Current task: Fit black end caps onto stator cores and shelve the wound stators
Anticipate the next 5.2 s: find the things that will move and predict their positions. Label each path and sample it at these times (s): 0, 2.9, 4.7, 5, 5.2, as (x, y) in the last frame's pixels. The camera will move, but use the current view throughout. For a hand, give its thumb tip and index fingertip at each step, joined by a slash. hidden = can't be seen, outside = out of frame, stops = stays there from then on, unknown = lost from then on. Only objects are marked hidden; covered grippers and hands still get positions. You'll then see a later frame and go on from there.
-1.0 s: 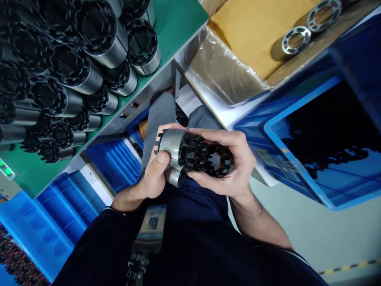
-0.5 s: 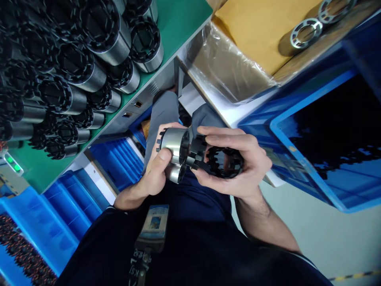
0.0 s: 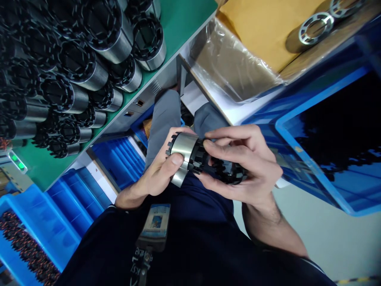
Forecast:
pair of steel stator cores: (182, 156) hidden (34, 125) (39, 144) (34, 141)
black plastic end cap: (229, 169) (193, 156) hidden hidden hidden
right hand: (191, 171)/(204, 146) (183, 175)/(191, 149) unknown

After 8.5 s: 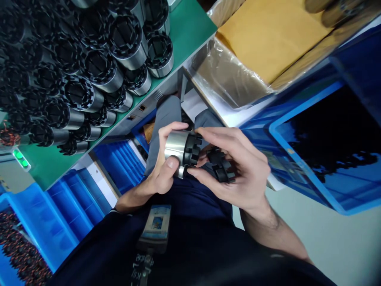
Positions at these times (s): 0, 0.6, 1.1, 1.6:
pair of steel stator cores: hidden hidden (173, 143) (177, 136)
black plastic end cap: (193, 150) (194, 154) (181, 129) (187, 120)
black plastic end cap: (221, 165) (217, 165) (209, 163) (194, 155)
right hand: (186, 170)/(196, 133) (183, 172)/(195, 134) (197, 175)/(196, 147) (183, 179)/(194, 147)

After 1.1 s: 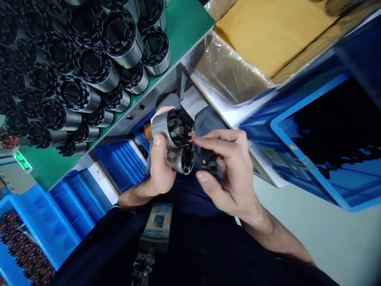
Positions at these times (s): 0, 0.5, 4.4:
pair of steel stator cores: (173, 141) (176, 134) (190, 149)
black plastic end cap: (180, 127) (187, 118) (175, 139)
black plastic end cap: (208, 161) (194, 154) hidden
left hand: (155, 129)/(177, 113) (154, 107)/(190, 113) (202, 145)/(196, 128)
right hand: (197, 174)/(195, 146) (183, 179)/(193, 145) (210, 165)/(213, 150)

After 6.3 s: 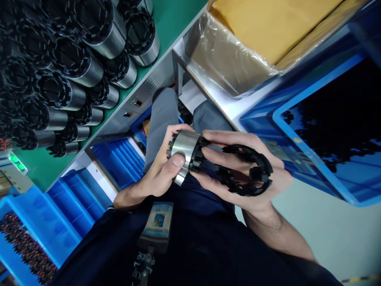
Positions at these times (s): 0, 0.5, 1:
pair of steel stator cores: hidden (178, 144) (165, 140)
black plastic end cap: (199, 154) (182, 127) (164, 127)
black plastic end cap: (245, 169) (237, 164) (196, 166)
right hand: (187, 173)/(206, 150) (206, 184)/(230, 164) (185, 188)/(217, 164)

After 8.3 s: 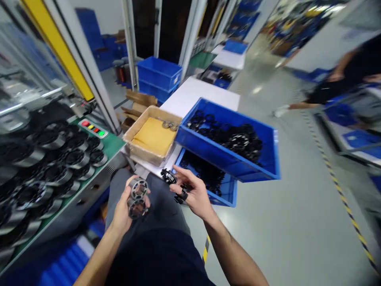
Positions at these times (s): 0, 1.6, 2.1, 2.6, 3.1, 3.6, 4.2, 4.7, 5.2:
pair of steel stator cores: (138, 199) hidden hidden hidden (108, 196) (107, 196) (108, 199) (111, 200) (112, 199)
black plastic end cap: (168, 176) (123, 198) (125, 200) (118, 193) (111, 188) (111, 188) (114, 190) (118, 191) (116, 188)
black plastic end cap: (182, 194) (137, 213) (137, 211) (144, 202) (132, 206) (127, 207) (127, 210) (127, 210) (129, 205)
right hand: (169, 187)/(170, 168) (126, 220)/(122, 186) (124, 221)/(125, 188) (132, 201)/(128, 185) (133, 216)/(129, 197) (126, 225)/(128, 213) (131, 222)/(126, 206) (127, 226)/(127, 201) (121, 231)/(124, 199)

